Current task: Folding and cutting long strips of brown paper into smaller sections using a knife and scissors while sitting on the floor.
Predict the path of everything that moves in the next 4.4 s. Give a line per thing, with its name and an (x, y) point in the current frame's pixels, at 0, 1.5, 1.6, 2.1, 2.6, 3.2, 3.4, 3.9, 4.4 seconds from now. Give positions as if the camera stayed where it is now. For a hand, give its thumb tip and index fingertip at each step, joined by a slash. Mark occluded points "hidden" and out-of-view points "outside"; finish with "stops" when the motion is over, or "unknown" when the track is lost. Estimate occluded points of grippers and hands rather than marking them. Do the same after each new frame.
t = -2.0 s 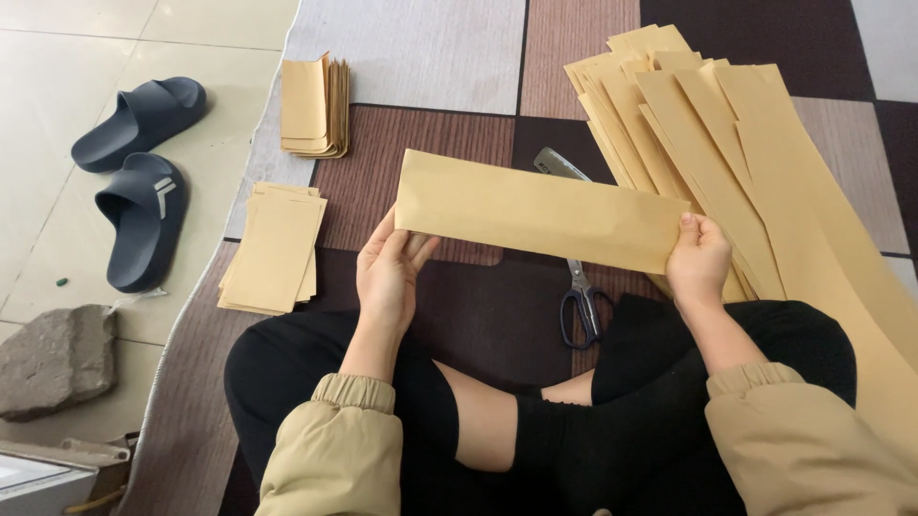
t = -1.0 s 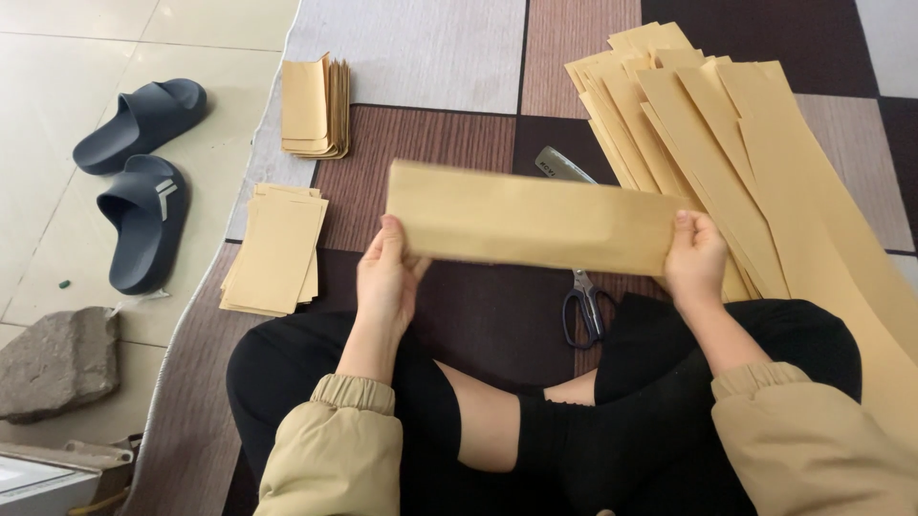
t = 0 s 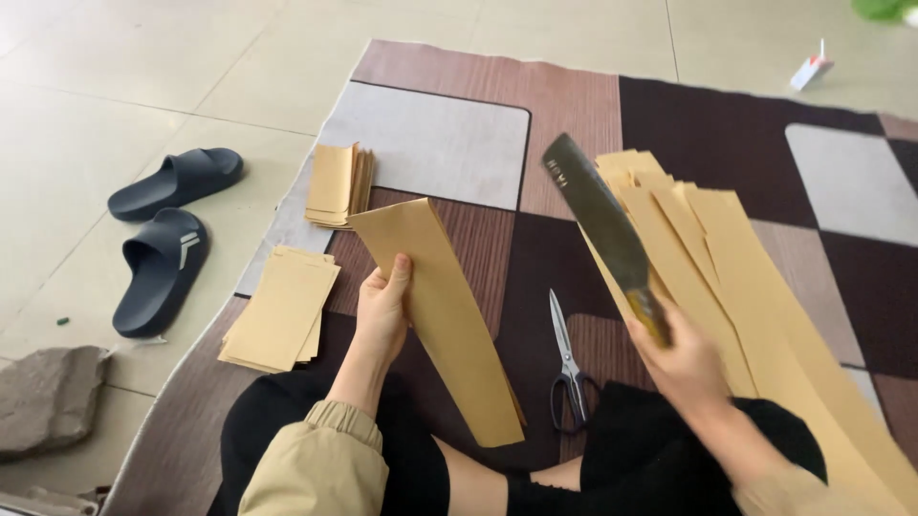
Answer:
knife with wooden handle: (610, 236) (577, 312) (581, 312) (559, 276) (846, 131) (569, 300) (614, 286) stops
brown paper strip: (448, 318) (465, 324) (483, 327) (488, 320) (501, 343) (474, 317) (488, 329) (537, 318) (536, 432)
left hand: (404, 248)/(414, 265) (452, 280)/(458, 283) (477, 304)/(482, 295) (484, 309)/(490, 304) (494, 328)/(467, 345) (443, 283)/(455, 290) (453, 287)/(467, 295) (454, 309)/(443, 307) (479, 314)/(500, 343)
right hand: (628, 326)/(653, 297) (639, 359)/(641, 321) (629, 352)/(639, 313) (631, 344)/(635, 300) (817, 195)/(851, 167) (582, 337)/(588, 328) (530, 346)/(536, 337) (559, 322)/(552, 323) (521, 385)/(515, 373)

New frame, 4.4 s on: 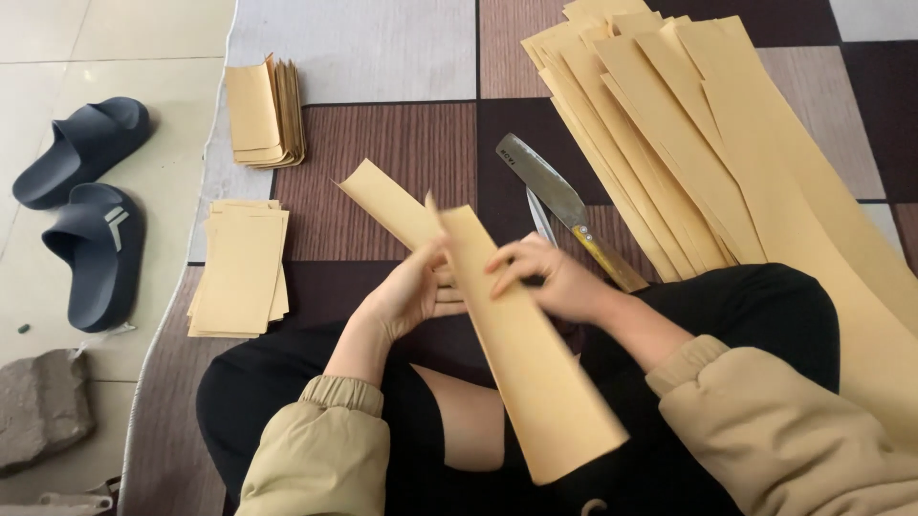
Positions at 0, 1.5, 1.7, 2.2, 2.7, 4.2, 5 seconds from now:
brown paper strip: (525, 344) (477, 238) (495, 269) (503, 292) (511, 296) (480, 237) (504, 314)
left hand: (442, 235)/(476, 258) (477, 252)/(482, 262) (484, 279)/(485, 287) (497, 303)/(495, 311) (504, 307)/(498, 319) (419, 223)/(424, 230) (489, 266)/(476, 266)
right hand: (503, 300)/(494, 289) (492, 274)/(505, 265) (520, 233)/(548, 196) (520, 231)/(520, 225) (529, 224)/(528, 229) (544, 211)/(543, 223) (497, 262)/(498, 242)

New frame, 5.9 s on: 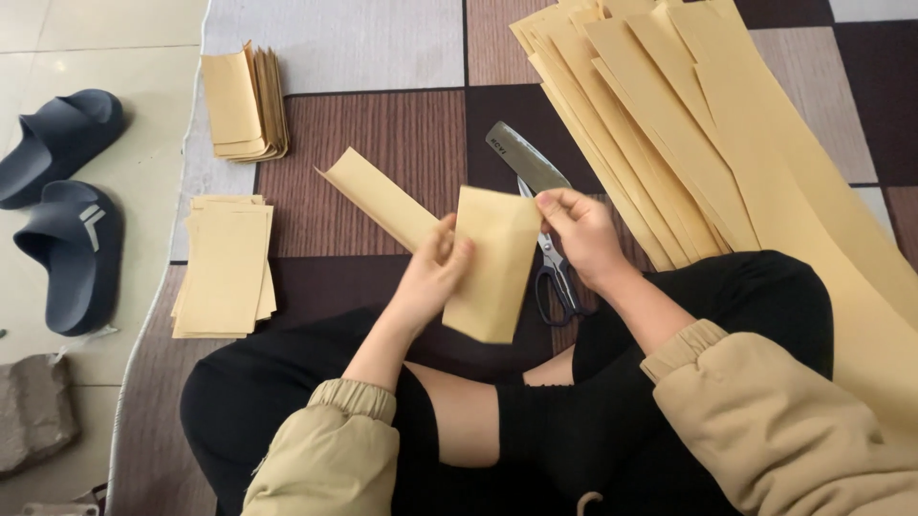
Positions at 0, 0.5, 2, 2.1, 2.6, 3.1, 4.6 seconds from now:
knife with wooden handle: (542, 175) (546, 193) (548, 305) (542, 307) (562, 269) (560, 265) (544, 280)
brown paper strip: (492, 264) (464, 259) (438, 203) (438, 204) (438, 201) (428, 198) (442, 199)
left hand: (471, 241)/(455, 216) (439, 223)/(453, 219) (389, 209)/(414, 209) (389, 210)/(412, 212) (395, 209)/(411, 218) (384, 206)/(400, 224) (409, 219)/(424, 214)
right hand: (542, 193)/(533, 200) (564, 253)/(599, 224) (650, 309)/(642, 272) (640, 307)/(632, 270) (653, 290)/(651, 256) (647, 291)/(651, 261) (604, 328)/(609, 293)

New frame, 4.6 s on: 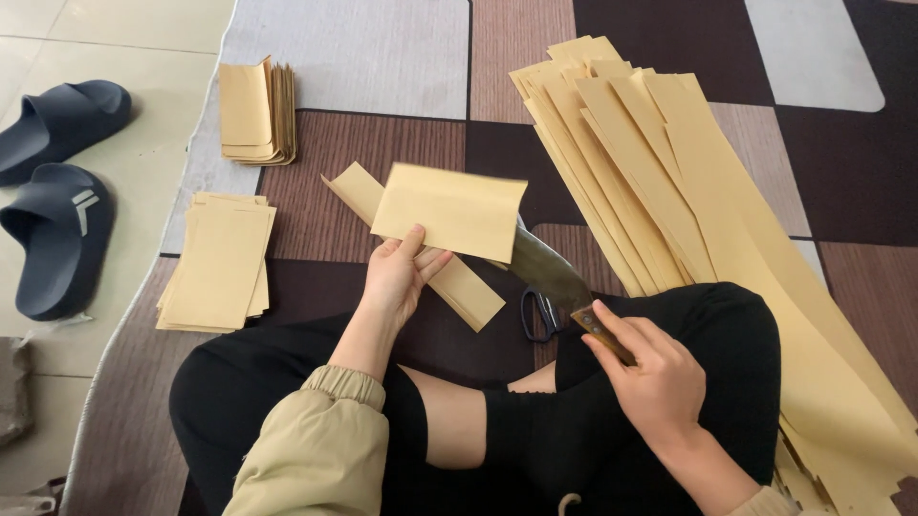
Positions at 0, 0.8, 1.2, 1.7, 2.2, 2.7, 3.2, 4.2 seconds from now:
knife with wooden handle: (552, 278) (569, 280) (577, 261) (553, 253) (551, 242) (597, 167) (536, 201) (536, 201)
brown paper strip: (450, 211) (493, 266) (488, 272) (481, 265) (484, 258) (477, 252) (497, 247) (510, 260)
left hand: (420, 225)/(431, 223) (467, 259)/(467, 234) (467, 264)/(456, 228) (486, 247)/(476, 270) (480, 240)/(467, 261) (467, 233)/(461, 252) (482, 249)/(481, 249) (471, 271)/(474, 252)
right hand: (592, 337)/(599, 304) (624, 320)/(618, 285) (628, 311)/(628, 274) (605, 305)/(601, 275) (599, 295)/(596, 264) (623, 220)/(633, 197) (532, 247)/(526, 255) (535, 266)/(513, 263)

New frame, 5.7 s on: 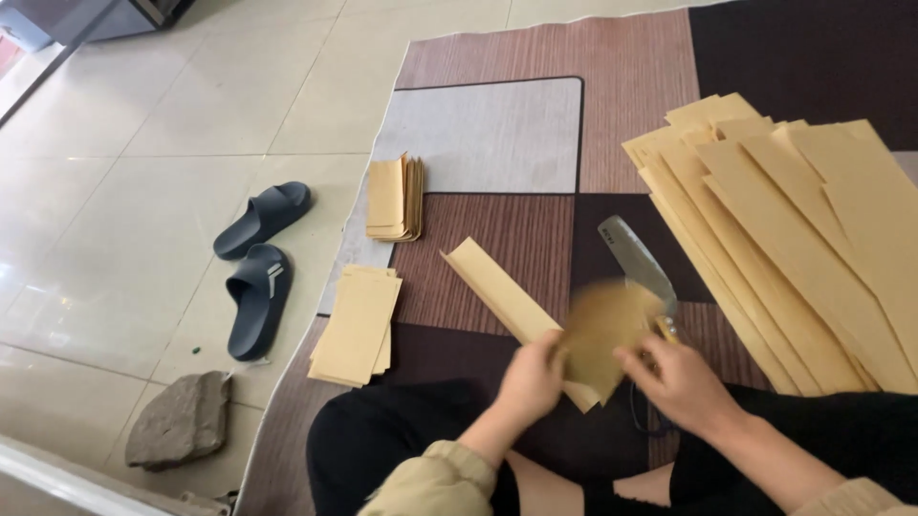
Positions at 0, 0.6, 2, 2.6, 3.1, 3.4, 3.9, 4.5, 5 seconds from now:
brown paper strip: (607, 333) (360, 183) (393, 196) stops
brown paper strip: (515, 312) (515, 312) (607, 411) (584, 315) (585, 325) (598, 341) (618, 368) (615, 374) (631, 336)
left hand: (558, 349)/(567, 343) (341, 219)/(342, 210) (559, 363)/(556, 336) (548, 324)/(575, 315) (586, 347)/(594, 344) (583, 350)/(593, 357) (611, 378)/(609, 388) (606, 372)/(605, 387) (581, 352)/(573, 357)
right hand: (619, 356)/(649, 366) (615, 343)/(608, 342) (618, 377)/(591, 378) (607, 361)/(615, 372) (602, 372)/(604, 366) (623, 344)/(653, 308) (636, 321)/(637, 314) (628, 329)/(629, 319) (698, 294)/(693, 296)

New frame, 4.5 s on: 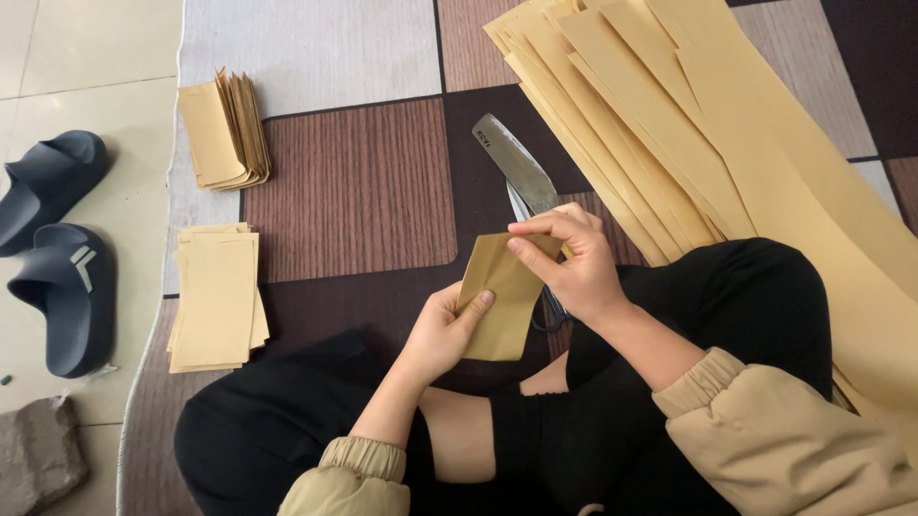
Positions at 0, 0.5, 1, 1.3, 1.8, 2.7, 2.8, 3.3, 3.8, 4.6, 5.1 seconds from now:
knife with wooden handle: (528, 178) (528, 178) (528, 178) (528, 178) (528, 178) (525, 129) (526, 151) (527, 206) (537, 260) (517, 233) (520, 206)
brown paper strip: (502, 295) (513, 250) (469, 265) (506, 318) (490, 275) (395, 237) (389, 232) (373, 208) (342, 211) (419, 252) (439, 248)
left hand: (499, 289)/(501, 303) (472, 274)/(465, 280) (389, 257)/(400, 257) (475, 281)/(477, 277) (455, 266)/(424, 222) (353, 218)/(376, 210) (346, 213)/(374, 202) (329, 217)/(343, 206) (303, 238)/(312, 224) (376, 229)/(393, 215) (415, 255)/(433, 252)
right hand: (512, 242)/(511, 231) (574, 189)/(570, 191) (537, 222)/(544, 216) (476, 282)/(476, 257) (522, 223)/(518, 232) (565, 227)/(582, 193) (581, 236)/(599, 185) (613, 266)/(601, 218) (634, 296)/(608, 261) (582, 287)/(569, 241) (589, 267)/(582, 219)

